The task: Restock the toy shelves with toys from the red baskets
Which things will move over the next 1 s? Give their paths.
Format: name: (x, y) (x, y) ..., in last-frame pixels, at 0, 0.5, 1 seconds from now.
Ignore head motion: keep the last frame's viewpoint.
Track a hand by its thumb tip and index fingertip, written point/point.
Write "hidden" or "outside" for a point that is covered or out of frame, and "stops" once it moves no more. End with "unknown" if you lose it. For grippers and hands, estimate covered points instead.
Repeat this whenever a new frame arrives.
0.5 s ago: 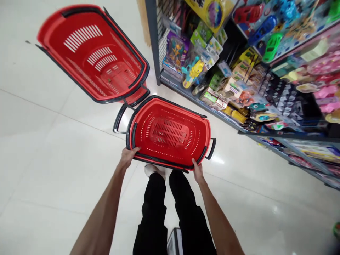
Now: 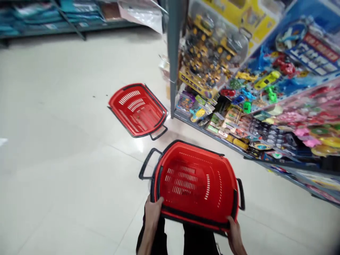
stack of red shopping baskets: (195, 186) (106, 151) (110, 80)
left hand: (161, 198)/(159, 194) outside/(10, 153) (49, 61)/(52, 64)

